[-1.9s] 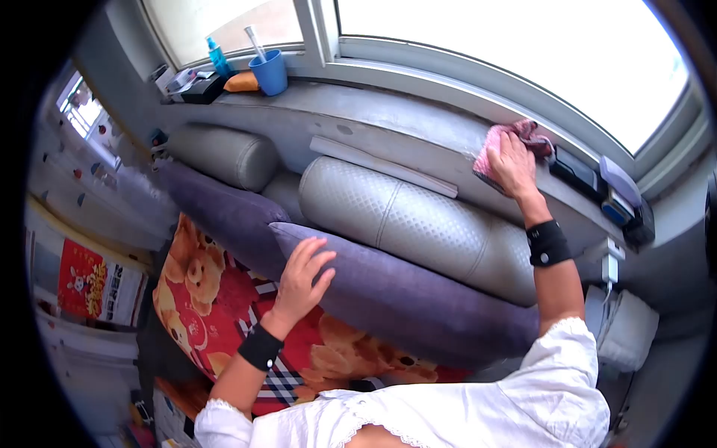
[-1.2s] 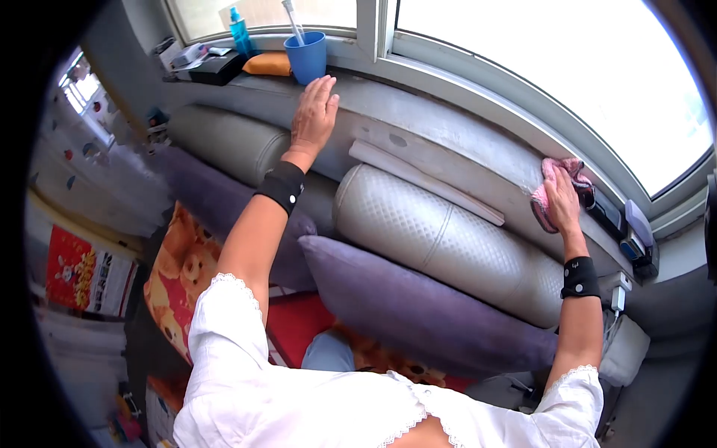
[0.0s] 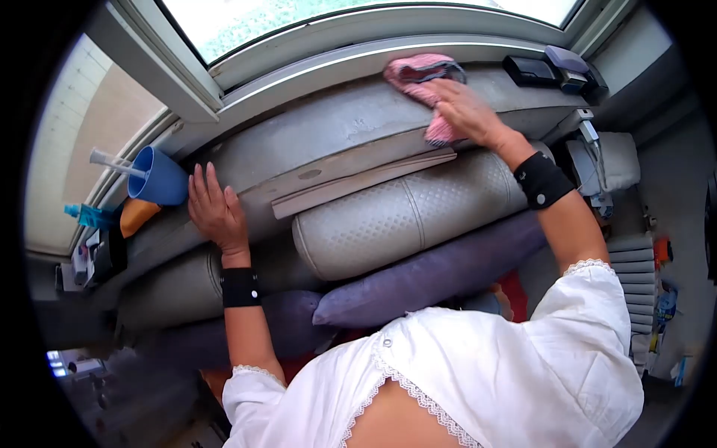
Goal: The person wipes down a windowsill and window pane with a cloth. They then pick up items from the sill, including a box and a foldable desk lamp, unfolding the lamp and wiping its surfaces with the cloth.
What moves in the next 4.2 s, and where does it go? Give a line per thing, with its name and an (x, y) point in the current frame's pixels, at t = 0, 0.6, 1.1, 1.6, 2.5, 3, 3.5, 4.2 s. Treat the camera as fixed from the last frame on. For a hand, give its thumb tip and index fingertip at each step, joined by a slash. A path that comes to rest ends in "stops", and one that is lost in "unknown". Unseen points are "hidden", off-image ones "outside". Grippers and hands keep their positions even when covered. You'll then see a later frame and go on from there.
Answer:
pink cleaning cloth: (427, 87) (438, 89) (491, 73) (485, 69) (507, 81) (415, 73) (471, 75) (449, 82)
dark box with silver band: (531, 72) (531, 72) (532, 71) (525, 71) (421, 92) (434, 88) (423, 93) (410, 99)
left hand: (227, 184)/(211, 163) (327, 115)/(319, 84) (537, 89)/(536, 65) (528, 85)/(521, 60) (412, 121)/(378, 75) (391, 106)/(366, 69) (413, 121)/(371, 72) (413, 119)/(374, 73)
right hand: (439, 107)/(427, 85) (446, 106)/(432, 88) (491, 105)/(496, 81) (490, 102)/(497, 79) (502, 92)/(496, 85) (382, 112)/(370, 90) (492, 85)/(485, 71) (454, 82)/(448, 66)

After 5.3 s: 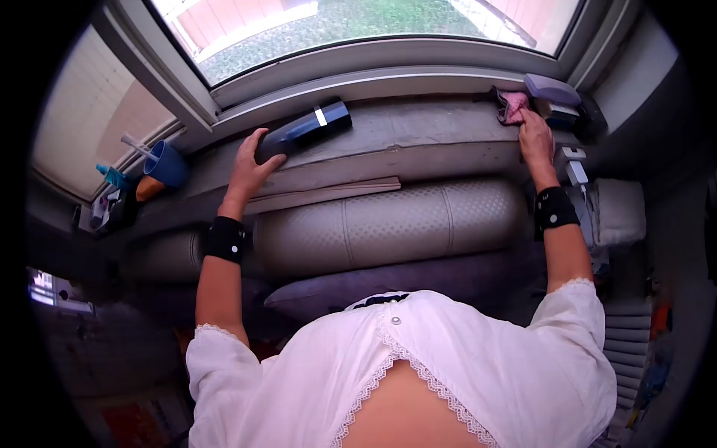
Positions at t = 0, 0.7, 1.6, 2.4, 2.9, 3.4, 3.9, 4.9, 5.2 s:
pink cleaning cloth: (511, 106) (335, 76) (419, 70) (299, 66) (321, 56) (299, 62) (509, 46) (349, 19) outside
left hand: (281, 157)/(267, 129) (258, 148)/(250, 118) stops
right hand: (522, 120)/(519, 109) (337, 94)/(329, 74) (424, 74)/(420, 65) (323, 63)/(302, 53) (334, 57)/(325, 49) (318, 63)/(312, 51) (500, 43)/(505, 41) (375, 28)/(360, 8) outside

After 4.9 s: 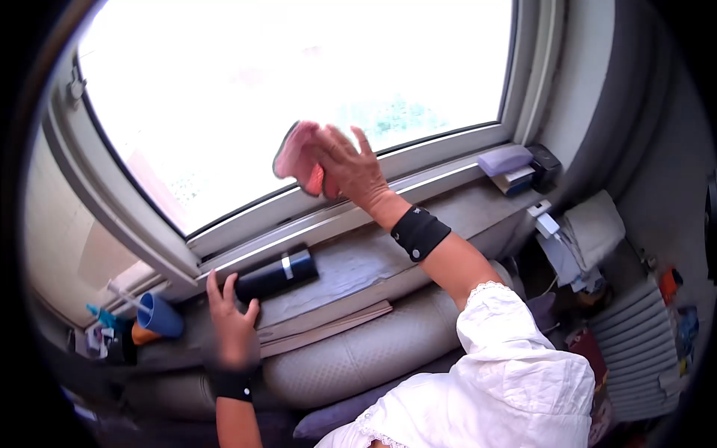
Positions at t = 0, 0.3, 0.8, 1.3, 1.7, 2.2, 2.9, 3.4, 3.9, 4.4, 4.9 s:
pink cleaning cloth: (305, 158) (475, 36) (459, 114) (294, 186) (474, 84) (519, 72) (467, 103) (241, 226) (211, 252) (197, 254) (349, 190)
right hand: (331, 163)/(313, 145) (479, 39)/(486, 26) (445, 111)/(457, 112) (304, 198)/(304, 174) (483, 75)/(487, 70) (506, 82)/(507, 77) (445, 110)/(451, 111) (257, 220)/(238, 215) (234, 245)/(215, 246) (216, 247)/(200, 249) (371, 190)/(361, 184)

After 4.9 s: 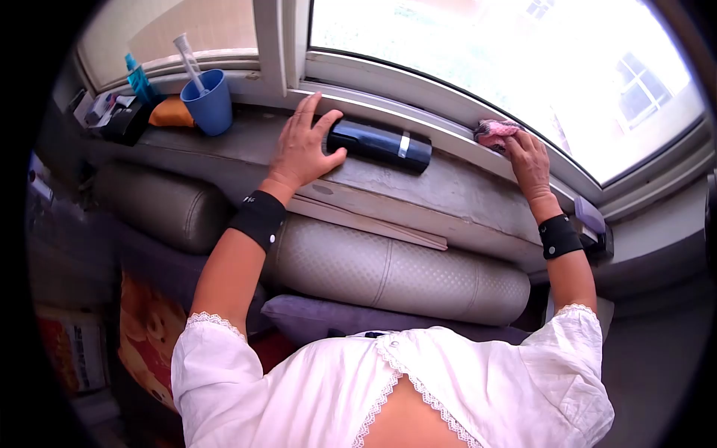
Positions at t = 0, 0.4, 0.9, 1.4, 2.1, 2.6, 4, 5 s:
pink cleaning cloth: (497, 133) (496, 174) (516, 202) (528, 208) (528, 208) (528, 208) (417, 179) (432, 186)
lavender plastic case: (589, 215) (589, 215) (589, 215) (590, 215) (463, 188) (447, 186) (367, 171) hidden
left hand: (338, 147)/(339, 112) (338, 147)/(343, 113) (339, 146)/(347, 115) (342, 145)/(347, 115) (343, 146)/(344, 116) (349, 147)/(347, 117) (345, 176)/(339, 143) (351, 179)/(361, 145)
right hand: (510, 148)/(508, 138) (492, 196)/(496, 185) (515, 216)/(520, 211) (587, 204)/(574, 202) (435, 185)/(409, 187) (474, 198)/(484, 173) (415, 190)/(419, 168) (367, 179)/(366, 158)

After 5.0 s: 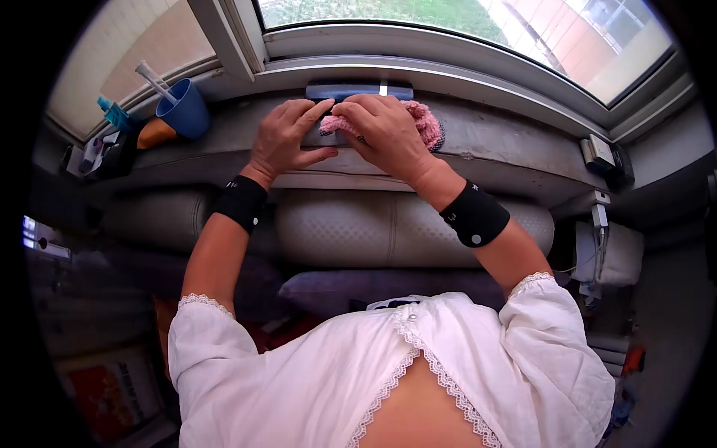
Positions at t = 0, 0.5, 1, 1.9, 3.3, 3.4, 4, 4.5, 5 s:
pink cleaning cloth: (408, 121) (423, 127) (460, 140) (467, 191) (483, 229) (464, 230) (510, 226) (282, 230) (439, 227)
lavender plastic case: hidden hidden hidden (454, 148) (300, 185) (303, 186) (291, 193) (243, 249) (234, 156)
left hand: (331, 139)/(330, 102) (334, 142)/(325, 109) (422, 157)/(410, 109) (445, 188)/(432, 156) (279, 213)/(302, 198) (282, 215)/(303, 200) (273, 220)/(294, 205) (225, 282)/(245, 259) (208, 187)/(215, 180)
right hand: (344, 134)/(336, 113) (389, 138)/(387, 117) (414, 140)/(412, 120) (448, 168)/(446, 147) (480, 229)/(498, 207) (457, 232)/(474, 207) (508, 230)/(516, 213) (294, 229)/(284, 209) (449, 235)/(444, 209)

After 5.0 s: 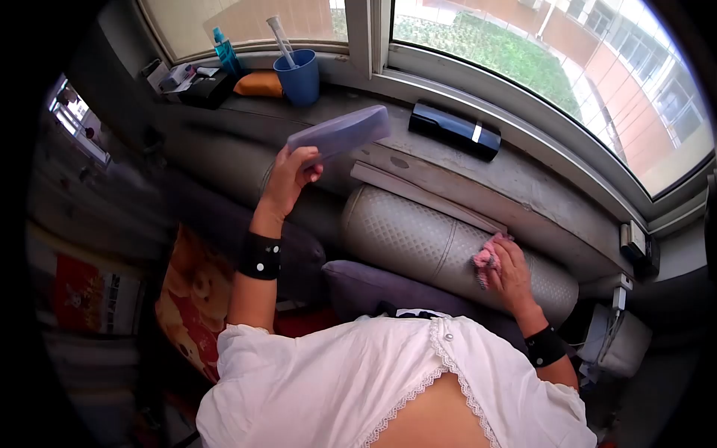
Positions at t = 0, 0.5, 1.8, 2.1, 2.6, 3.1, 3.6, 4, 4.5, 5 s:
pink cleaning cloth: (488, 259) (501, 260) (448, 246) (450, 244) (450, 244) (451, 243) (540, 270) (453, 138) (603, 227) (552, 190)
dark box with silver band: (455, 131) (455, 131) (458, 144) (458, 143) (391, 128) (359, 115) stops
lavender plastic case: (338, 133) (366, 115) (358, 93) (358, 93) (358, 93) (358, 93) (358, 93) (358, 93) (358, 93) hidden
left hand: (311, 147)/(317, 145) (369, 125)/(360, 98) (454, 159)/(470, 128) (454, 160)/(474, 133) (387, 146)/(411, 113) (352, 129)/(368, 105) (440, 142)/(453, 129) (439, 137)/(449, 119) (442, 139)/(455, 123) (439, 141)/(451, 126)
right hand: (492, 270)/(496, 246) (503, 269)/(508, 246) (452, 256)/(456, 233) (452, 258)/(458, 233) (454, 258)/(460, 232) (454, 257)/(460, 233) (541, 274)/(548, 262) (447, 157)/(450, 139) (602, 232)/(606, 217) (550, 199)/(552, 187)

